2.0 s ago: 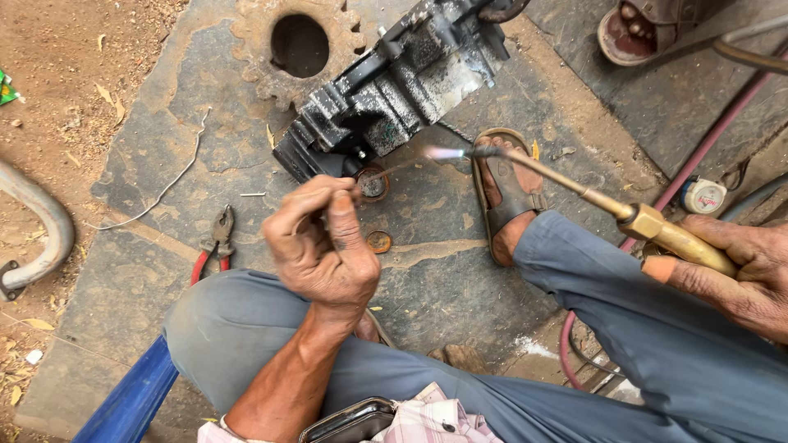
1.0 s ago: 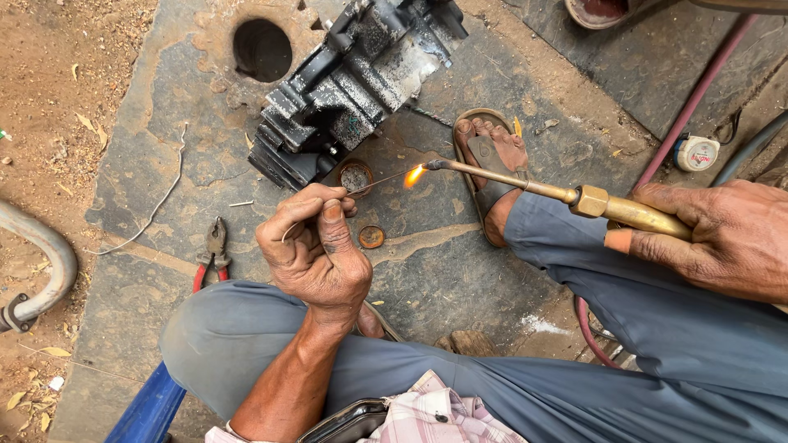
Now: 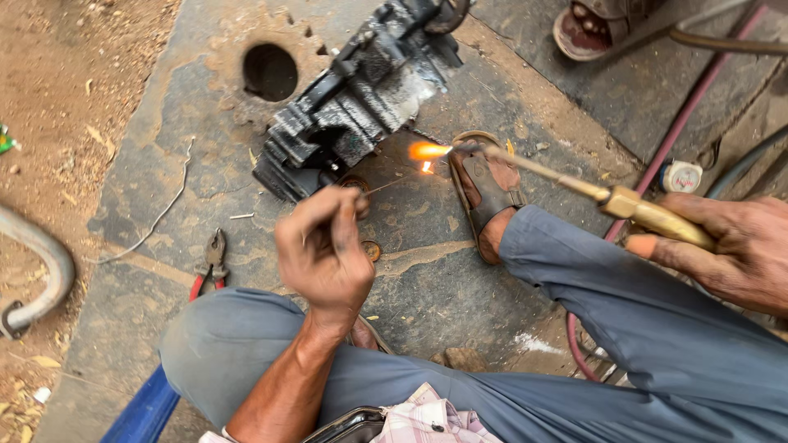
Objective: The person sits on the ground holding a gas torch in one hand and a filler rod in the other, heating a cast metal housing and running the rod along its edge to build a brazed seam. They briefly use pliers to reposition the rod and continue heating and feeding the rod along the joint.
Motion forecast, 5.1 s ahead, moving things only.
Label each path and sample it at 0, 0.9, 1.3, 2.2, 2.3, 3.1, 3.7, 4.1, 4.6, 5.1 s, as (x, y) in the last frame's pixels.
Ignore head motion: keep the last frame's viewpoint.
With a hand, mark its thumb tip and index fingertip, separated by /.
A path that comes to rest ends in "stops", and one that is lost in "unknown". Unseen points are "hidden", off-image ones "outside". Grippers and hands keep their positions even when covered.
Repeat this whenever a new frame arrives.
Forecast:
brass gas torch: (602, 196) (647, 171) (604, 161) (597, 159) (596, 158) (596, 158) (594, 159) (595, 160) (595, 160) (589, 164)
thin filler rod: (367, 193) (345, 155) (358, 159) (356, 160) (357, 161) (354, 162) (358, 162) stops
left hand: (347, 205)/(327, 199) (345, 184)/(322, 184) (358, 180)/(334, 180) (359, 183)/(335, 186) stops
right hand: (639, 255)/(644, 231) (654, 236)/(651, 203) (615, 218)/(623, 184) (605, 217)/(628, 199) (603, 217)/(627, 200) (606, 214)/(627, 193) (604, 216)/(624, 192) (607, 218)/(627, 191) (612, 218)/(631, 197) (608, 223)/(631, 203)

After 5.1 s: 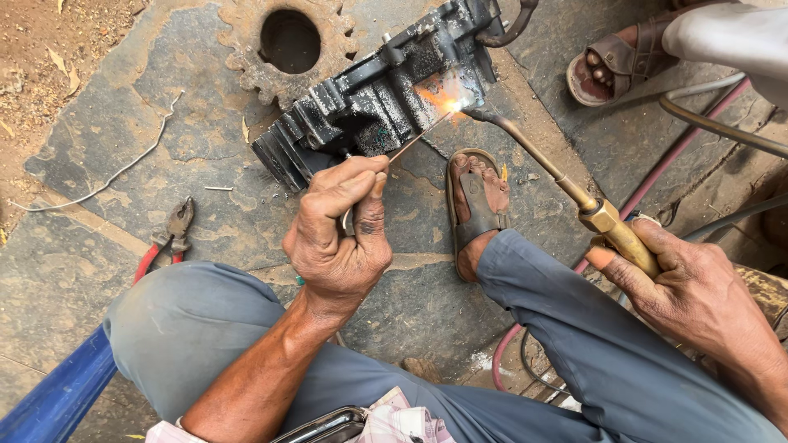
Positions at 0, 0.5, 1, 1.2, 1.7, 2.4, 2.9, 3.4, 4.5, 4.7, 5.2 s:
brass gas torch: (587, 203) (585, 205) (581, 206) (578, 205) (580, 205) (574, 208) (573, 207) (568, 206) (575, 217) (561, 229) (569, 220)
thin filler rod: (393, 159) (387, 163) (384, 161) (384, 161) (380, 163) (385, 158) (383, 158) (379, 157) (350, 160) (337, 190) (256, 205)
left hand: (386, 183)/(365, 182) (382, 185)/(360, 184) (373, 186)/(354, 182) (372, 185)/(353, 181) (366, 184)/(347, 183) (372, 182)/(351, 178) (369, 182)/(351, 179) (365, 182)/(347, 178) (322, 185)/(299, 183) (306, 196)/(291, 191) (195, 247)/(179, 230)
right hand: (597, 262)/(618, 247) (595, 264)/(618, 246) (593, 262)/(603, 241) (590, 262)/(596, 250) (587, 263)/(604, 245) (584, 263)/(599, 248) (585, 265)/(597, 254) (584, 267)/(595, 245) (578, 272)/(582, 262) (581, 280)/(581, 266) (581, 277)/(590, 264)

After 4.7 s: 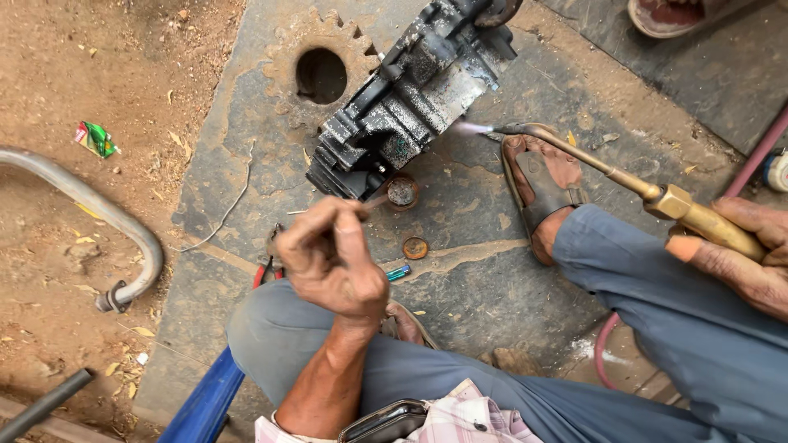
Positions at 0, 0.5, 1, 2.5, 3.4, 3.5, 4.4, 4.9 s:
brass gas torch: (650, 193) (658, 182) (675, 123) (638, 148) (674, 134) (704, 128) (651, 142) (646, 144)
thin filler rod: (367, 206) (298, 233) (259, 393) (389, 185) (376, 179) (361, 198) (407, 171) (411, 172)
left hand: (341, 216)/(326, 215) (256, 274)/(244, 262) (234, 434)/(215, 430) (382, 207)/(363, 204) (368, 227)/(353, 228) (348, 256)/(326, 260) (398, 205)/(382, 198) (399, 205)/(382, 198)
right hand: (685, 251)/(684, 234) (684, 247)/(697, 230) (695, 193)/(705, 170) (661, 206)/(700, 205) (686, 202)/(709, 195) (708, 204)/(703, 182) (669, 201)/(710, 202) (666, 202)/(711, 201)

